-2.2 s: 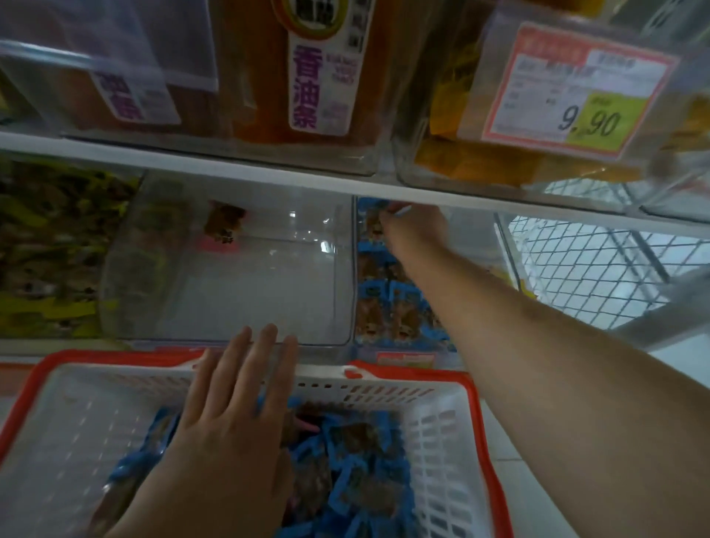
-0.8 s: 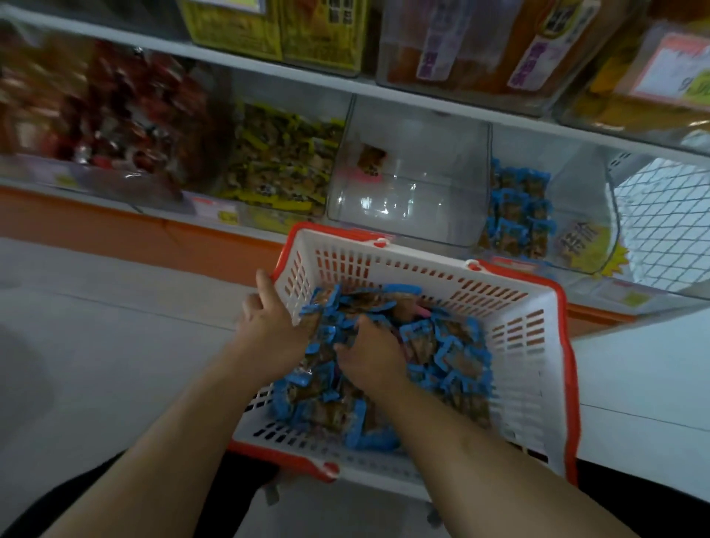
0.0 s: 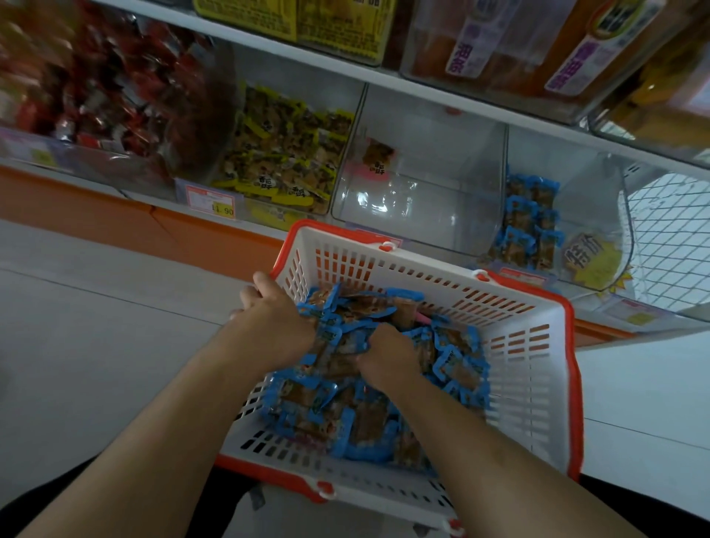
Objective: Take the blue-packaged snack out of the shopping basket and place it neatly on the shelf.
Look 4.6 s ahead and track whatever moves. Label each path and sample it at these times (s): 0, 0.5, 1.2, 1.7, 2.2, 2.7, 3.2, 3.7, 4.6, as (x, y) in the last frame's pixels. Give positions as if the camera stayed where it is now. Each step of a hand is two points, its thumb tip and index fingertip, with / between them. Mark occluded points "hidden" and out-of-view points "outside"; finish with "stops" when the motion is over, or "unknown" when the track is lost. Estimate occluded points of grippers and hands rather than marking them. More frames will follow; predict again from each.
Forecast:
blue snack packet: (353, 346) (397, 334) (542, 277) (539, 186) (527, 189) (536, 189) stops
blue snack packet: hidden hidden hidden hidden hidden hidden hidden (469, 339) (588, 299)
left hand: (308, 324)/(266, 279) (350, 282)/(348, 242) (531, 291)/(539, 258) (544, 191)/(532, 178) (517, 192)/(518, 186) (589, 223)/(601, 217) (461, 363)/(432, 341) (486, 341)/(482, 333) (619, 311)/(618, 312)
right hand: (363, 356)/(373, 351) (424, 326)/(420, 310) (620, 259)/(639, 244) (604, 296)/(620, 274) (601, 293)/(620, 272) (607, 298)/(618, 282) (580, 294)/(617, 277) (590, 302)/(624, 280) (628, 292)/(608, 280)

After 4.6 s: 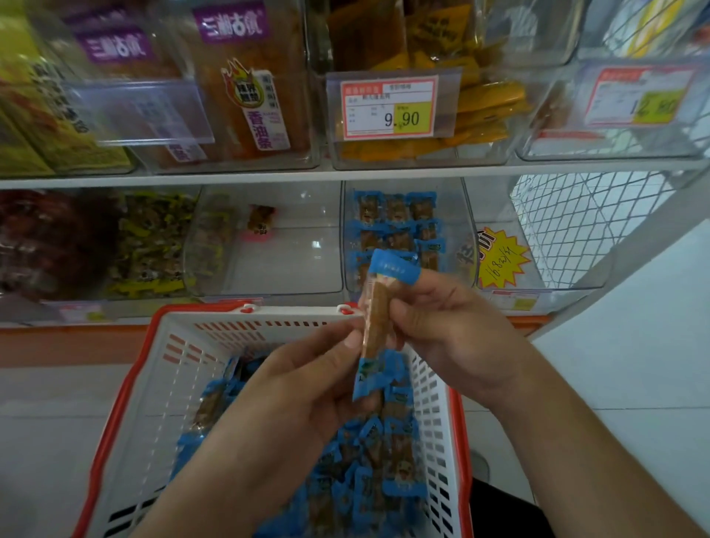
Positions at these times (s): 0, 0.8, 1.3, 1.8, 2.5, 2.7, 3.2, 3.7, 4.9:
blue snack packet: (378, 319) (354, 300) (412, 226) (422, 209) stops
left hand: (359, 335)/(383, 331) (355, 295)/(330, 265) (418, 220)/(406, 213) (431, 198)/(411, 198) (426, 221)/(421, 221) (421, 225)/(430, 211) (169, 403)/(152, 333) (180, 379)/(167, 333) (259, 310)/(274, 295)
right hand: (387, 308)/(367, 301) (387, 314)/(396, 309) (456, 309)/(485, 282) (460, 292)/(480, 264) (455, 297)/(478, 269) (455, 298)/(477, 279) (356, 380)/(356, 352) (365, 384)/(362, 368) (296, 328)/(284, 286)

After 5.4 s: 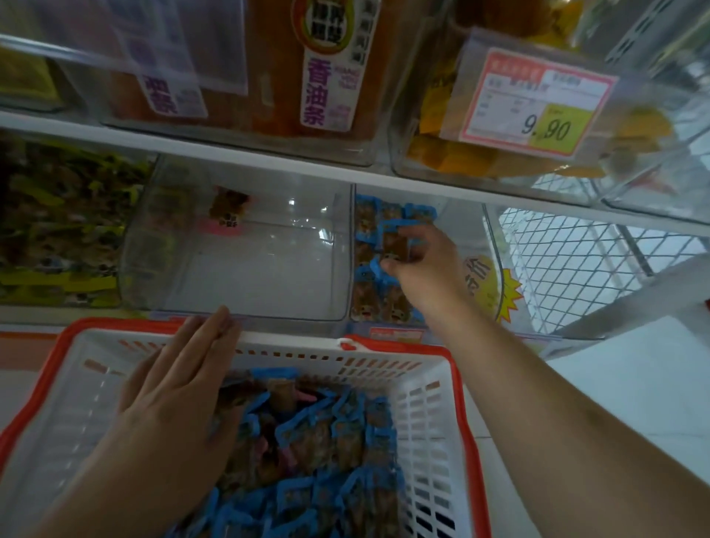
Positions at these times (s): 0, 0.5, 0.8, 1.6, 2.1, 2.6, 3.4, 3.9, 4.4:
blue snack packet: (395, 249) (368, 254) (374, 260) stops
blue snack packet: hidden hidden hidden hidden (284, 466) (302, 396) (409, 249) (401, 263) (398, 258)
right hand: (380, 257)/(400, 227) (351, 267)/(360, 234) (385, 275)/(388, 250) (283, 528)/(282, 506) (278, 413)/(275, 411) (310, 371)/(315, 359) (493, 314)/(513, 296) (492, 312)/(508, 295) (508, 314)/(527, 286)

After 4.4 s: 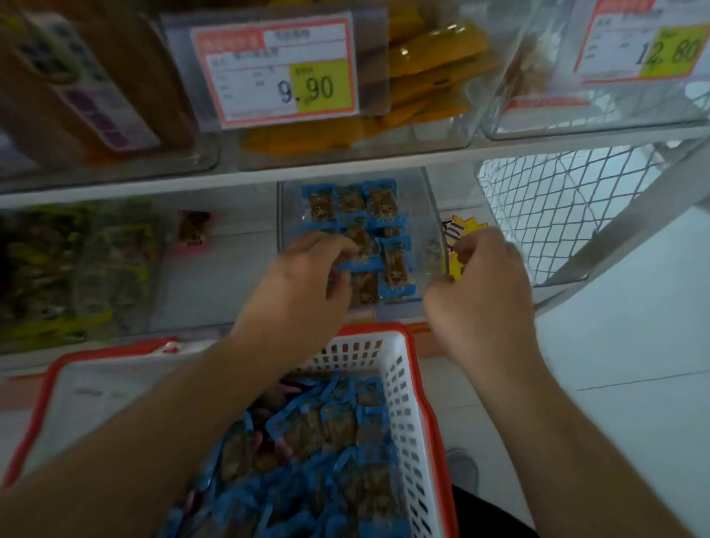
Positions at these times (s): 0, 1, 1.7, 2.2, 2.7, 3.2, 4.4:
blue snack packet: hidden hidden (232, 432) (306, 333) (389, 230) stops
left hand: (345, 268)/(355, 245) (80, 449)/(32, 403) (195, 462)/(184, 372) (317, 376)/(293, 287) (402, 241)/(383, 196) (401, 260)/(399, 260) (336, 326)/(350, 312)
right hand: (440, 278)/(457, 244) (279, 427)/(274, 423) (198, 381)/(207, 377) (401, 267)/(403, 257) (444, 289)/(465, 266) (445, 288)/(464, 263) (421, 301)/(420, 280)

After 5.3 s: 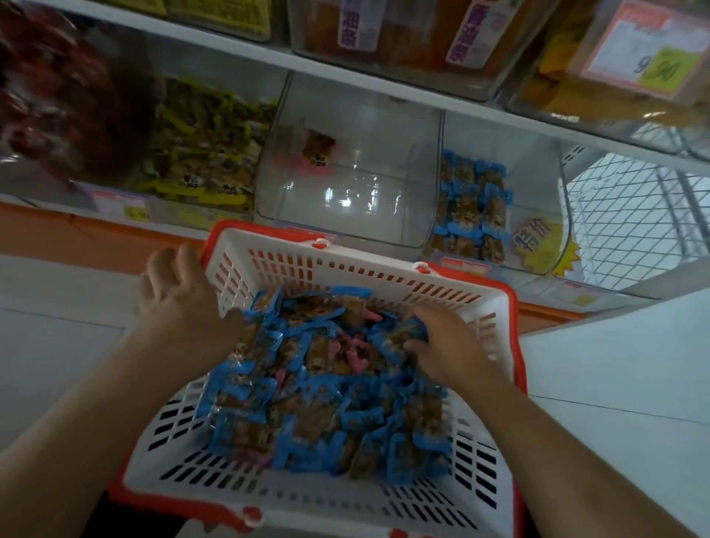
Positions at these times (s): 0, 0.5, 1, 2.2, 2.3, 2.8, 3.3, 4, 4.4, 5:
blue snack packet: (399, 338) (401, 315) (489, 265) (498, 250) stops
blue snack packet: hidden hidden hidden hidden hidden hidden (391, 299) (414, 289) (424, 281) (476, 240)
left hand: (240, 314)/(195, 251) (390, 348)/(401, 260) (491, 303)/(507, 219) (523, 244)/(535, 229) (496, 256)/(511, 245) (241, 326)/(190, 262) (255, 266)/(238, 234) (394, 304)/(396, 294) (425, 307)/(452, 241) (482, 253)/(492, 223)
right hand: (406, 342)/(403, 319) (405, 300)/(419, 268) (528, 233)/(531, 227) (581, 267)/(592, 248) (574, 266)/(576, 253) (386, 337)/(388, 299) (411, 295)/(405, 300) (432, 274)/(412, 244) (440, 269)/(439, 262) (573, 256)/(583, 243)

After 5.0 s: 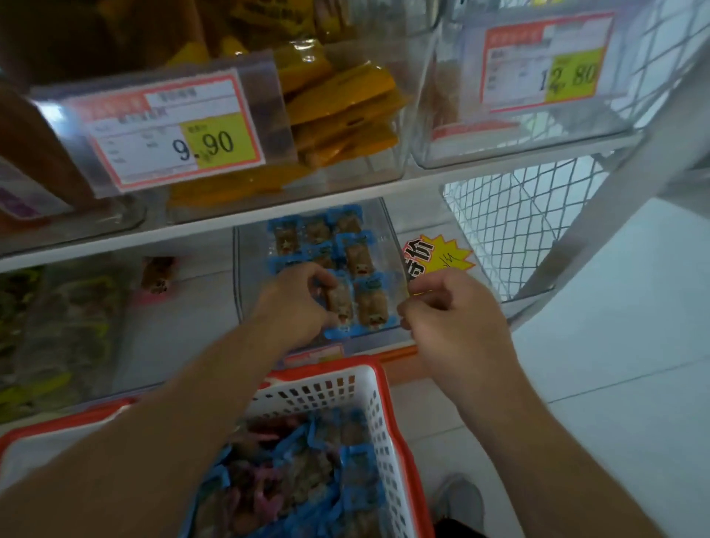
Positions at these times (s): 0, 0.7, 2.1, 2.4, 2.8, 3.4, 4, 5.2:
blue snack packet: hidden hidden (189, 458) (44, 503) (109, 433) (278, 322) (224, 351) (224, 351)
left hand: (343, 322)/(337, 286) (315, 319)/(331, 310) (6, 498)/(4, 458) (63, 460)/(105, 460) (128, 455)/(130, 420) (162, 452)/(110, 376) (16, 460)/(27, 407) (108, 479)/(111, 495)
right hand: (407, 303)/(408, 286) (389, 323)/(381, 307) (231, 483)/(201, 451) (129, 524)/(64, 511) (131, 454)/(110, 415) (283, 309)/(268, 292) (261, 346)/(238, 340) (174, 537)/(124, 484)

